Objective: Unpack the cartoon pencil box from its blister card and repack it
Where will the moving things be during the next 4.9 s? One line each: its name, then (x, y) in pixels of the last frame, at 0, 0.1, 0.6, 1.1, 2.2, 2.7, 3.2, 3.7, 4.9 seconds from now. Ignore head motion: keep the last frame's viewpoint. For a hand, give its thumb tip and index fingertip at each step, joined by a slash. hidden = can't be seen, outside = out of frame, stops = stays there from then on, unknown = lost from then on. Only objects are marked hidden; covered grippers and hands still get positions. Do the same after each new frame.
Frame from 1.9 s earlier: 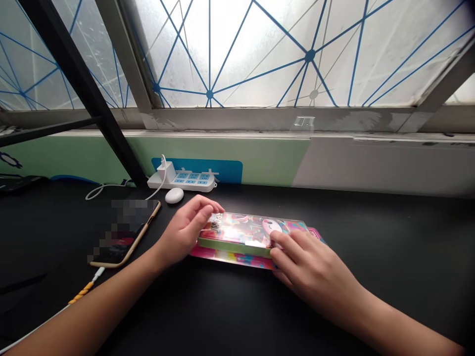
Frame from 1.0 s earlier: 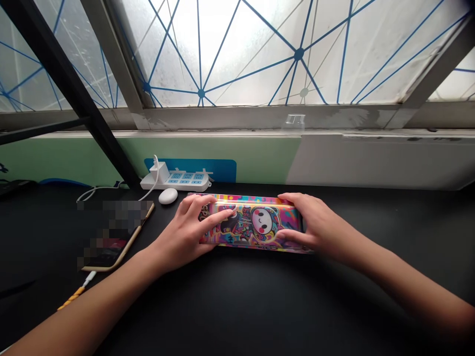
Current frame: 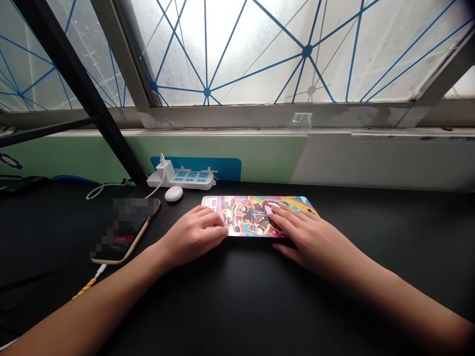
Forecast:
cartoon pencil box: hidden hidden hidden hidden hidden hidden (260, 229) (258, 228) (238, 221)
colorful printed backing card: (258, 216) (259, 216) (257, 216) (277, 223) (278, 222) (283, 223) (295, 222) (295, 224) (280, 221)
clear plastic blister tray: hidden hidden hidden hidden hidden (263, 229) (264, 228) (262, 229) (243, 223)
left hand: (225, 233)/(226, 237) (227, 234)/(226, 234) (205, 207)/(208, 196) (219, 213)/(222, 205) (219, 211)/(218, 204) (217, 210)/(217, 204) (221, 211)/(217, 203) (225, 216)/(223, 203) (201, 213)/(215, 203)
right hand: (278, 238)/(269, 215) (277, 239)/(267, 215) (276, 241)/(266, 215) (258, 249)/(247, 224) (266, 249)/(250, 223) (275, 252)/(259, 223) (284, 248)/(275, 225) (243, 249)/(231, 225) (308, 240)/(285, 227)

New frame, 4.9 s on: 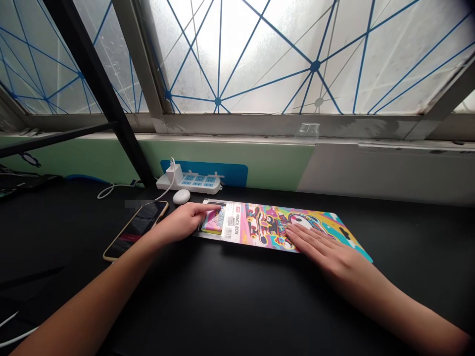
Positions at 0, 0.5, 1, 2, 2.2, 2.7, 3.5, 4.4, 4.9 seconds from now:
cartoon pencil box: (245, 226) (240, 226) (233, 216) (236, 215) (237, 215) (263, 211) (255, 213) stops
colorful printed backing card: (287, 228) (291, 230) (307, 222) (375, 242) (347, 258) (264, 255) (266, 252) (268, 257) (268, 257)
clear plastic blister tray: (249, 228) (244, 227) (237, 217) (240, 219) (239, 218) (267, 214) (259, 215) stops
left hand: (209, 217)/(222, 208) (208, 219)/(218, 210) (197, 208)/(206, 203) (230, 218)/(238, 211) (234, 216)/(240, 211) (263, 217)/(265, 207) (254, 222)/(254, 206) stops
right hand: (315, 249)/(292, 235) (341, 261)/(314, 241) (337, 245)/(315, 227) (384, 259)/(352, 230) (349, 284)/(315, 262) (242, 274)/(230, 248) (241, 274)/(232, 243) (266, 237)/(262, 243) (272, 224)/(271, 205)

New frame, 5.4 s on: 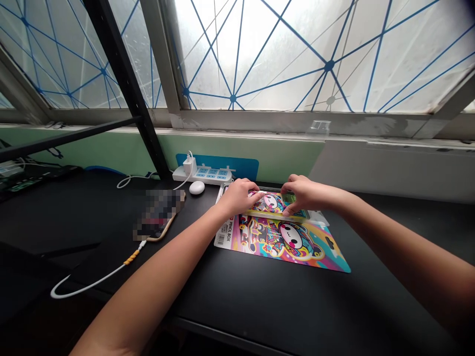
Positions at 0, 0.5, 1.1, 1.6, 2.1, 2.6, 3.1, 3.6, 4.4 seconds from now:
cartoon pencil box: (269, 204) (263, 199) (284, 244) (286, 245) (295, 252) (295, 243) (296, 248) (293, 247) (290, 247)
left hand: (264, 194)/(260, 195) (256, 186)/(241, 187) (251, 254)/(257, 236) (242, 262)/(252, 224) (241, 265)/(243, 204) (246, 246)/(243, 221) (249, 236)/(246, 240) (248, 255)/(243, 217) (245, 263)/(243, 207)
right hand: (283, 214)/(281, 197) (285, 211)/(288, 196) (340, 263)/(327, 261) (326, 274)/(320, 240) (344, 230)/(332, 233) (355, 245)/(333, 237) (338, 245)/(333, 235) (331, 237)/(326, 236) (275, 226)/(278, 232)

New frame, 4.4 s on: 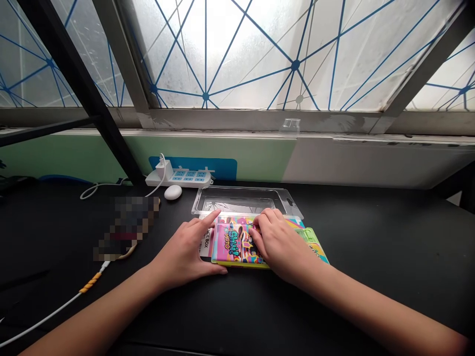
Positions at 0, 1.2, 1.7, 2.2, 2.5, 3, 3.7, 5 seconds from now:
cartoon pencil box: (266, 247) (261, 240) (261, 240) (260, 237) (262, 236) (248, 192) (243, 198) (245, 196)
colorful printed backing card: (260, 239) (260, 239) (260, 239) (260, 239) (260, 239) (260, 239) (260, 239) (265, 256)
left hand: (223, 270)/(219, 211) (207, 235)/(213, 222) (205, 226)/(213, 221) (213, 263)/(212, 209) (215, 255)/(219, 213) (223, 198)/(214, 178) (221, 212)/(222, 194) (213, 204)/(222, 192)
right hand: (251, 227)/(255, 232) (313, 268)/(291, 230) (335, 276)/(298, 219) (308, 259)/(286, 215) (305, 254)/(290, 216) (280, 205)/(273, 185) (267, 224)/(259, 208) (262, 234)/(270, 234)

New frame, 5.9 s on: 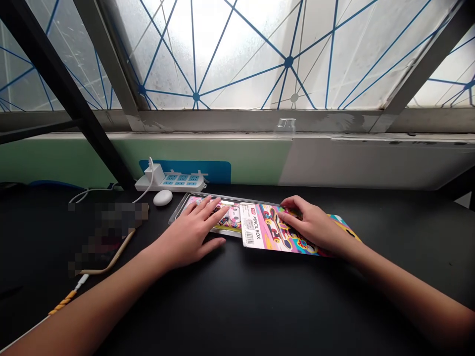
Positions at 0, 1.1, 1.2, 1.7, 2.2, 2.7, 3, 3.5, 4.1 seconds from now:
cartoon pencil box: (226, 217) (224, 229) (225, 229) (226, 229) (224, 230) (239, 237) (242, 239) (239, 244) hidden
colorful printed backing card: (301, 230) (328, 238) (331, 238) (334, 235) (325, 241) (324, 242) (325, 243) (288, 248) (249, 248)
clear plastic blister tray: (230, 219) (230, 230) (231, 230) (231, 230) (229, 231) (243, 239) (245, 241) (240, 246) hidden
left hand: (220, 237)/(228, 208) (221, 259)/(232, 224) (221, 258)/(231, 224) (220, 250)/(231, 224) (222, 257)/(233, 224) (211, 215)/(222, 210) (195, 198)/(207, 193) (195, 202)/(210, 196) (218, 223)/(219, 208)
right hand: (279, 210)/(281, 208) (281, 219)/(297, 226) (285, 219)/(303, 225) (291, 215)/(308, 220) (279, 214)/(295, 222) (284, 219)/(297, 226) (301, 229)/(296, 225) (260, 231)/(260, 218) (228, 226)/(231, 212)

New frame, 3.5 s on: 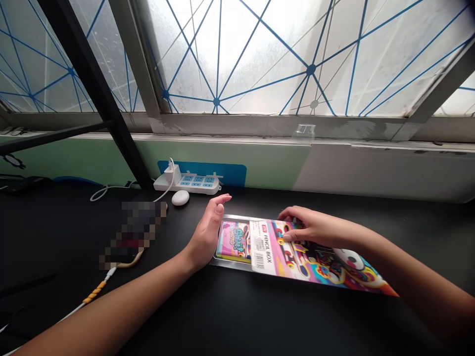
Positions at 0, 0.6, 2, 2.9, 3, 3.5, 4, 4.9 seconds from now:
cartoon pencil box: (263, 247) hidden (265, 228) (267, 231) (267, 231) (271, 232) (267, 233) hidden
colorful printed backing card: (315, 254) (278, 251) (271, 244) (273, 246) (274, 245) (278, 231) (272, 219) (264, 230)
clear plastic blister tray: (268, 249) hidden (268, 230) (271, 234) (271, 234) (276, 233) (271, 233) hidden
left hand: (220, 204)/(231, 198) (240, 226)/(239, 210) (233, 238)/(245, 233) (238, 252)/(242, 216) (238, 253)/(243, 217) (229, 238)/(250, 213) (238, 228)/(233, 195) (243, 250)/(234, 229)
right hand: (280, 236)/(278, 223) (248, 228)/(249, 215) (300, 249)/(293, 252) (293, 245)/(285, 212) (295, 245)/(287, 212) (299, 224)/(297, 211) (305, 241)/(311, 216) (287, 250)/(279, 236)

